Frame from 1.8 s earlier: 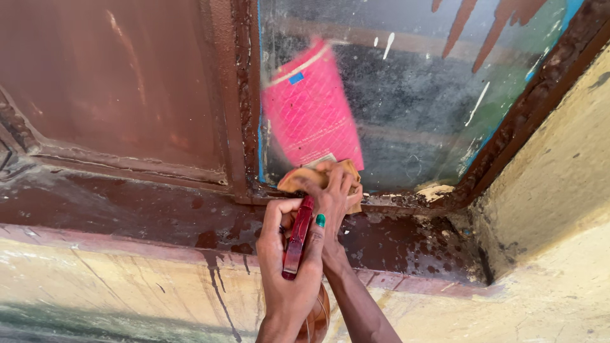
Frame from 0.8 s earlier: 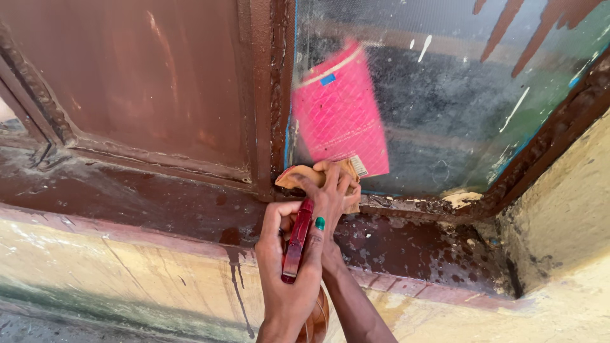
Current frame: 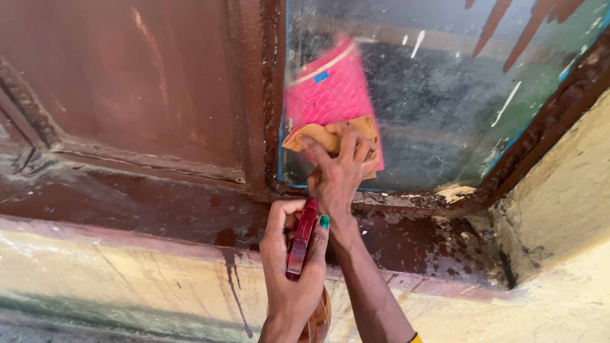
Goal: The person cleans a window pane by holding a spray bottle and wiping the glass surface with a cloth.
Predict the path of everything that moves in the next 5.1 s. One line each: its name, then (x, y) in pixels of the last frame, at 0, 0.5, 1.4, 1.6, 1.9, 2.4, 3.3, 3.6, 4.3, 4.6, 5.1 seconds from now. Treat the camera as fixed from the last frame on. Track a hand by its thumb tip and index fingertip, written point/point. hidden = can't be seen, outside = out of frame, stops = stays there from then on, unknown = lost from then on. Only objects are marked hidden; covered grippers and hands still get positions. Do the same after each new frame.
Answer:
orange cloth: (332, 140) (344, 153) (374, 168) (398, 157) (385, 177) (409, 186) (458, 178) (460, 178) (474, 175) (473, 179) (453, 190)
spray bottle with red nozzle: (298, 255) (308, 258) (341, 271) (350, 276) (367, 273) (393, 274) (418, 283) (429, 285) (432, 283) (433, 283) (444, 277)
left hand: (324, 224)/(313, 211) (336, 228)/(324, 215) (367, 244)/(357, 228) (377, 249)/(367, 231) (394, 247)/(385, 230) (419, 245)/(412, 230) (443, 258)/(434, 241) (455, 259)/(446, 242) (456, 258)/(449, 241) (457, 256)/(449, 240) (471, 253)/(462, 236)
right hand: (318, 168)/(308, 143) (333, 182)/(321, 154) (369, 180)/(358, 169) (392, 184)/(375, 158) (380, 194)/(366, 183) (401, 209)/(386, 188) (449, 200)/(431, 177) (451, 204)/(435, 181) (465, 194)/(455, 175) (468, 196)/(456, 179) (445, 208)/(436, 187)

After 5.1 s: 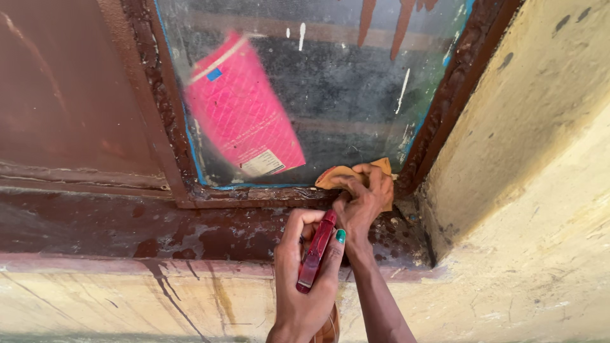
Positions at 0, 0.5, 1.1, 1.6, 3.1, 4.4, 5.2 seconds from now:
orange cloth: (355, 178) (334, 177) (319, 182) (301, 177) (246, 153) (204, 164) (204, 149)
spray bottle with red nozzle: (312, 267) (303, 263) (276, 263) (253, 266) (192, 282) (155, 276) (148, 272)
left hand: (339, 239)/(330, 223) (329, 232)/(320, 220) (302, 233)/(292, 218) (278, 234)/(266, 218) (221, 246)/(207, 229) (183, 237)/(168, 222) (181, 235)/(165, 220)
right hand: (349, 197)/(338, 177) (327, 181)/(320, 176) (301, 193)/(297, 184) (294, 186)/(278, 175) (241, 168)/(223, 156) (190, 185)/(176, 166) (206, 159)/(179, 146)

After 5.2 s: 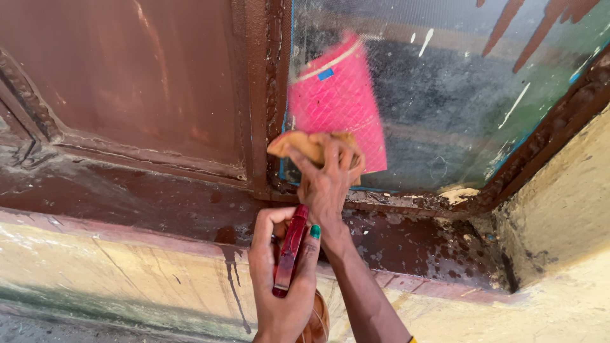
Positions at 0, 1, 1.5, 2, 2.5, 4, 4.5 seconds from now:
orange cloth: (314, 149) (375, 127) (388, 146) (424, 142) (441, 149) (478, 174) (452, 190)
spray bottle with red nozzle: (287, 269) (313, 274) (337, 279) (362, 286) (396, 285) (498, 293) (472, 285)
left hand: (315, 236)/(302, 219) (342, 245)/(329, 225) (367, 251)/(356, 228) (390, 259)/(378, 232) (421, 256)/(411, 234) (515, 265)/(503, 241) (491, 247)/(475, 226)
right hand: (311, 159)/(292, 144) (368, 151)/(352, 133) (381, 166)/(364, 151) (417, 161)/(398, 145) (434, 174)/(415, 154) (476, 190)/(462, 173) (443, 203)/(434, 184)

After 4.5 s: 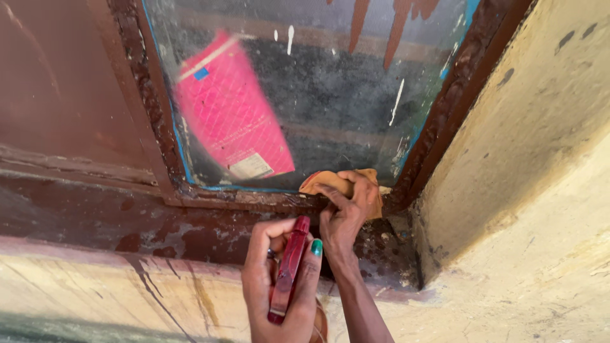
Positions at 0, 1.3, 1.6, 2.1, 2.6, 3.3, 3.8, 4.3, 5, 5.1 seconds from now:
orange cloth: (342, 186) (258, 148) (240, 181) (220, 173) (199, 166) (177, 186) (180, 179) (202, 165) (230, 162) (249, 144)
spray bottle with red nozzle: (284, 291) (158, 301) (128, 303) (115, 293) (90, 290) (68, 299) (79, 297) (90, 293) (122, 287) (123, 296)
left hand: (315, 248)/(300, 226) (196, 261)/(187, 231) (171, 256)/(157, 232) (157, 251)/(145, 226) (132, 247)/(122, 222) (112, 252)/(98, 228) (123, 252)/(109, 230) (130, 252)/(119, 224) (164, 246)/(154, 224) (164, 256)/(155, 229)
right hand: (337, 200)/(321, 180) (257, 165)/(238, 150) (237, 199)/(216, 180) (211, 186)/(193, 172) (188, 179)/(171, 162) (156, 197)/(147, 183) (173, 191)/(152, 178) (204, 184)/(176, 167) (230, 184)/(206, 167) (248, 163)/(222, 148)

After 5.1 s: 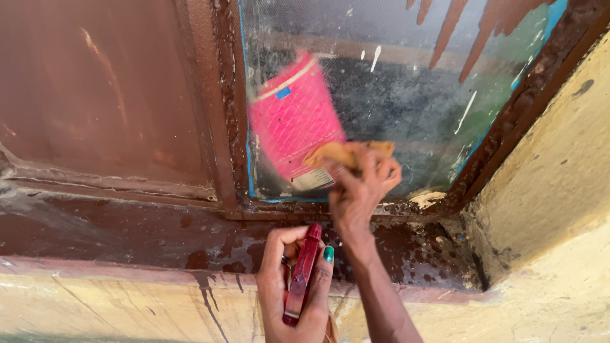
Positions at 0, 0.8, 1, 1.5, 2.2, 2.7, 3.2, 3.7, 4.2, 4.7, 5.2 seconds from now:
orange cloth: (348, 154) (372, 166) (377, 174) (399, 180) (447, 151) (454, 155) (452, 153) (420, 156) (395, 173) (363, 179) (330, 179)
spray bottle with red nozzle: (297, 294) (327, 291) (346, 286) (382, 273) (428, 269) (452, 263) (446, 258) (427, 257) (403, 262) (371, 262) (334, 262)
left hand: (323, 257)/(314, 233) (356, 254)/(344, 233) (375, 250)/(363, 231) (410, 244)/(400, 225) (455, 239)/(445, 221) (472, 236)/(464, 213) (468, 229)/(457, 207) (446, 226)/(435, 206) (423, 225)/(411, 208) (391, 228)/(379, 208) (355, 227)/(342, 206)
right hand: (344, 172)/(324, 159) (370, 181)/(350, 169) (376, 189)/(358, 176) (398, 195)/(380, 179) (442, 176)/(426, 156) (446, 172)/(434, 160) (445, 162)/(436, 150) (412, 168)/(403, 157) (382, 184)/(377, 172) (346, 194)/(345, 179) (306, 205)/(311, 178)

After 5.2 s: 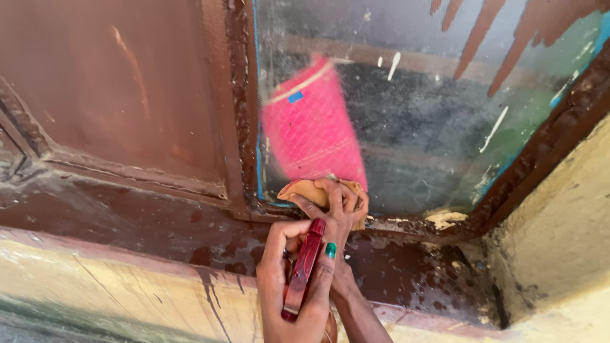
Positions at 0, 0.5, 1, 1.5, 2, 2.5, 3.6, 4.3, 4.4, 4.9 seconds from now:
orange cloth: (320, 194) (288, 198) (306, 181) (329, 159) (310, 151) (360, 133) (425, 155) (442, 195) (441, 200) (451, 197)
spray bottle with red nozzle: (297, 291) (266, 295) (253, 289) (260, 295) (260, 293) (276, 285) (368, 273) (411, 280) (422, 280) (449, 301)
left hand: (328, 255)/(315, 230) (300, 258)/(287, 233) (287, 251)/(276, 228) (294, 259)/(284, 232) (294, 256)/(282, 232) (309, 251)/(301, 224) (398, 242)/(392, 218) (441, 248)/(432, 227) (452, 253)/(444, 230) (477, 269)/(470, 246)
right hand: (293, 219)/(299, 192) (263, 217)/(263, 198) (302, 194)/(277, 177) (324, 181)/(304, 158) (300, 171)/(277, 158) (351, 163)/(327, 156) (422, 185)/(404, 175) (440, 217)/(423, 208) (441, 223)/(428, 213) (444, 217)/(434, 207)

